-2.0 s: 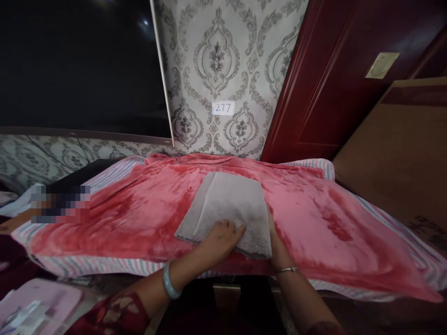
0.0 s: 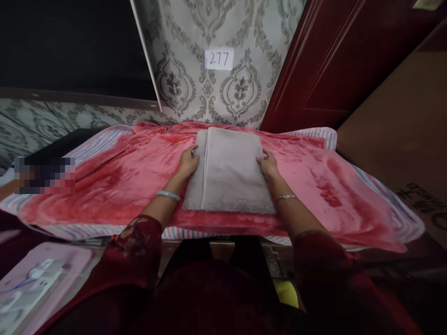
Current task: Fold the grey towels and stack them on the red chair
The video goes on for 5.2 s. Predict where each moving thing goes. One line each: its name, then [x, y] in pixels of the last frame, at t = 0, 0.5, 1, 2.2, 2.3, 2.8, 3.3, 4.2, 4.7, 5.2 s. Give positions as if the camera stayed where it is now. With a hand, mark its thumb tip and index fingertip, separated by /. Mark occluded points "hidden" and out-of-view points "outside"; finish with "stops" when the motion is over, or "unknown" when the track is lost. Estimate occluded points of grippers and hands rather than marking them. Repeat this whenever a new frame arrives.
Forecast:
left hand: [198, 158]/[198, 147] [205, 192]/[206, 189] [210, 206]/[214, 199] [210, 204]/[211, 200] [209, 203]/[211, 200] [207, 196]/[210, 193] [211, 207]/[212, 196] [208, 205]/[211, 193] [205, 202]/[211, 193] [188, 207]/[197, 192]
right hand: [254, 159]/[257, 149] [250, 199]/[247, 185] [249, 209]/[245, 193] [249, 202]/[245, 194] [248, 203]/[245, 195] [241, 208]/[244, 191] [246, 198]/[243, 192] [246, 192]/[249, 197] [253, 194]/[248, 192] [271, 211]/[262, 190]

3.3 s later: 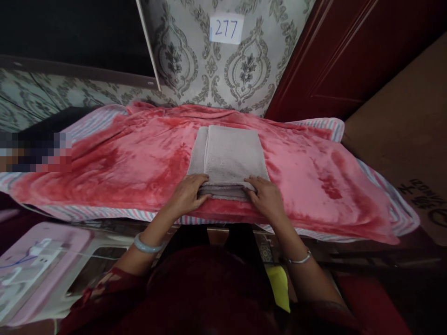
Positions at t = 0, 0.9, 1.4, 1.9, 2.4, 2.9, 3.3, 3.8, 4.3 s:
left hand: [209, 193]/[210, 182] [206, 191]/[210, 179] [204, 188]/[210, 180] [186, 193]/[195, 178] [187, 192]/[195, 180] [184, 192]/[195, 174] [179, 190]/[192, 173] [179, 193]/[192, 176] [200, 173]/[207, 160]
right hand: [245, 186]/[242, 180] [245, 180]/[248, 185] [253, 182]/[247, 181] [269, 200]/[262, 179] [269, 201]/[261, 181] [266, 201]/[258, 180] [267, 204]/[256, 180] [263, 204]/[255, 181] [262, 176]/[257, 162]

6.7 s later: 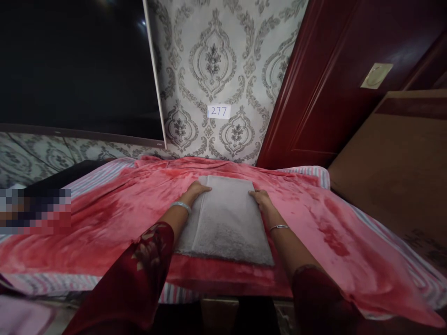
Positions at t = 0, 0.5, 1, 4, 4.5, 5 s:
grey folded towel: [226, 216] [234, 155] [218, 219] hidden outside hidden
left hand: [212, 190]/[205, 187] [211, 141]/[205, 134] [187, 223]/[183, 219] unknown
right hand: [247, 192]/[246, 190] [269, 147]/[271, 141] [255, 244]/[254, 235] unknown

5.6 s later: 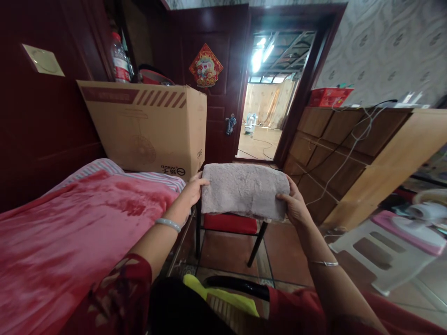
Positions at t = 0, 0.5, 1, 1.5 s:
left hand: [210, 182]/[211, 173] [209, 171]/[202, 164] [210, 170]/[212, 164] [240, 192]/[238, 165]

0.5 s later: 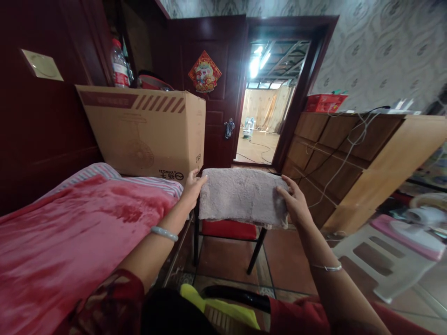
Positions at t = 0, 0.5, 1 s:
left hand: [208, 177]/[201, 170] [210, 176]/[212, 169] [240, 198]/[237, 170]

